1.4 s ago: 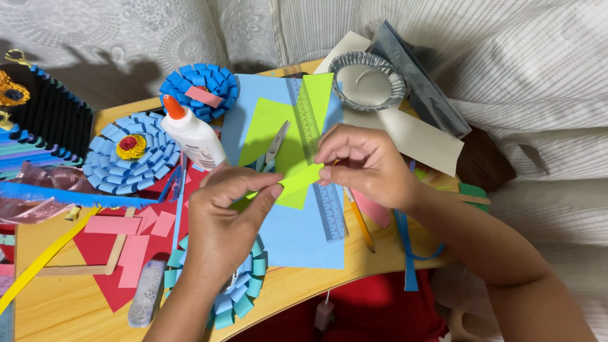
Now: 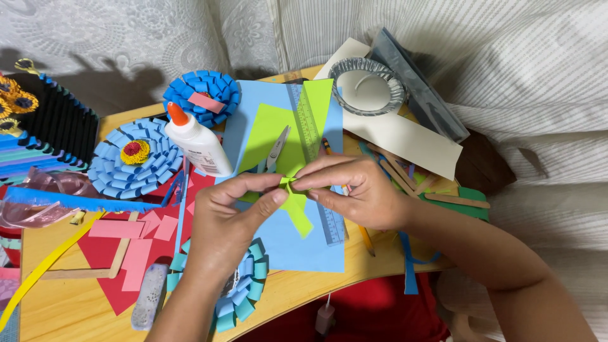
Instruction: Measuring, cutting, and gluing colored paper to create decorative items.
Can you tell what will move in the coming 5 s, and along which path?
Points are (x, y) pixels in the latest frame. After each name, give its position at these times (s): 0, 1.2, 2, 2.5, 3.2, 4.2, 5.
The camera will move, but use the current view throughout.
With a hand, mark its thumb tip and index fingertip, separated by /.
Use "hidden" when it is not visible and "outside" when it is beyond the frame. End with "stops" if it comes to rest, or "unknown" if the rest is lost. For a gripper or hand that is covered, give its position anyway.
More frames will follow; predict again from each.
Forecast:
lime green paper strip: (294, 198) (303, 194) (301, 196) (293, 193) (292, 182) (301, 183) (308, 164)
left hand: (288, 195)/(281, 179) (282, 187)/(281, 180) (279, 186)/(279, 182) (276, 182)/(275, 180) (275, 181)/(270, 160) (266, 187)/(277, 167) (269, 150)/(270, 137)
right hand: (311, 190)/(293, 186) (309, 199)/(298, 174) (312, 198)/(299, 191) (316, 192)/(295, 178) (307, 197)/(297, 176) (331, 180)/(302, 158) (307, 174)/(314, 163)

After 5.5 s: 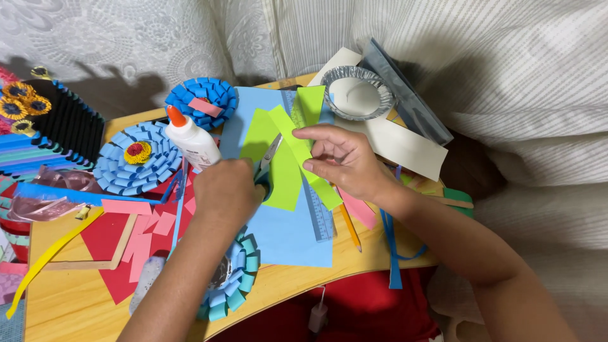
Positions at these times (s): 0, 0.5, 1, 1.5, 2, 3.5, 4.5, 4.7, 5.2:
lime green paper strip: (304, 157) (311, 152) (298, 179) (295, 183) (293, 184) (293, 188) (281, 186) stops
blue-handled scissors: (263, 166) (240, 180) (251, 196) (251, 197) (251, 198) (219, 201) (236, 208) stops
left hand: (254, 188)/(245, 177) (221, 218)/(223, 184) (226, 236)/(241, 188) (228, 236)/(244, 188) (231, 237)/(244, 190) (194, 238)/(218, 202) (210, 244)/(231, 203) stops
right hand: (305, 165)/(297, 135) (310, 154)/(304, 127) (296, 182)/(286, 161) (293, 187)/(283, 166) (292, 186)/(282, 166) (293, 185)/(284, 164) (291, 197)/(278, 182) stops

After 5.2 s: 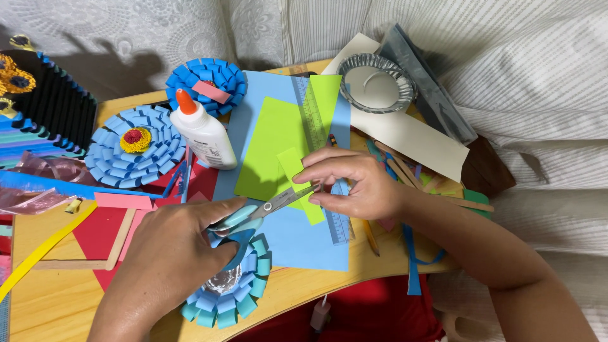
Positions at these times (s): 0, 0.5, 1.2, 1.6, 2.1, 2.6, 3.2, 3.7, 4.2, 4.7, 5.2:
lime green paper strip: (301, 186) (301, 186) (308, 180) (304, 155) (307, 158) (314, 176) (294, 173) (294, 175) (294, 176) (293, 178) (305, 176)
blue-handled scissors: (259, 211) (259, 211) (241, 208) (240, 205) (249, 209) (246, 205) (255, 205) (256, 205) (259, 207) (259, 208) (245, 171)
left hand: (226, 248)/(246, 201) (224, 246)/(252, 205) (207, 242)/(234, 206) (207, 241)/(234, 199) (211, 247)/(241, 204) (212, 240)/(237, 200) (222, 242)/(243, 200) (225, 242)/(245, 198) (229, 244)/(246, 199) (223, 240)/(254, 202) (237, 204)/(223, 212)
right hand: (311, 197)/(299, 181) (311, 197)/(299, 180) (311, 173)/(303, 164) (313, 179)/(303, 133) (312, 185)/(297, 135) (313, 172)/(305, 149) (304, 192)/(295, 171) (304, 192)/(294, 173) (305, 193)/(294, 176) (306, 195)/(293, 175) (321, 174)/(301, 168)

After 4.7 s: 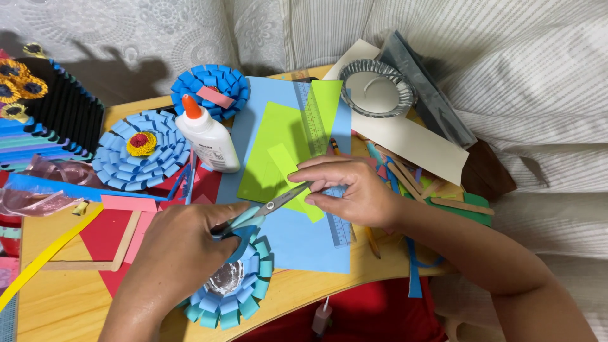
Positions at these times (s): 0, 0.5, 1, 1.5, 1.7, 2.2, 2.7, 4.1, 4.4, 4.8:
lime green paper strip: (295, 181) (306, 180) (308, 176) (304, 187) (308, 187) (305, 188) (307, 187) (298, 189) (297, 188) (294, 192)
blue-handled scissors: (261, 211) (247, 175) (274, 165) stops
white glue bottle with orange cap: (208, 139) (208, 139) (208, 139) (208, 139) (208, 139) (208, 139) (207, 145) (175, 145) (172, 146) (194, 146)
left hand: (226, 243)/(256, 206) (239, 208)/(226, 216) (262, 171)/(262, 170) (294, 177)/(288, 168) (277, 166)/(274, 166) (218, 151)/(202, 150) (220, 172)/(213, 136) (185, 151)/(153, 123) (176, 153)/(163, 131) (202, 155)/(184, 129)
right hand: (307, 199)/(294, 179) (322, 178)/(302, 172) (316, 177)/(311, 172) (311, 191)/(307, 178) (315, 189)/(306, 169) (318, 189)/(307, 185) (318, 192)/(311, 186) (307, 191)/(301, 187) (306, 192)/(300, 188) (302, 200)/(295, 194)

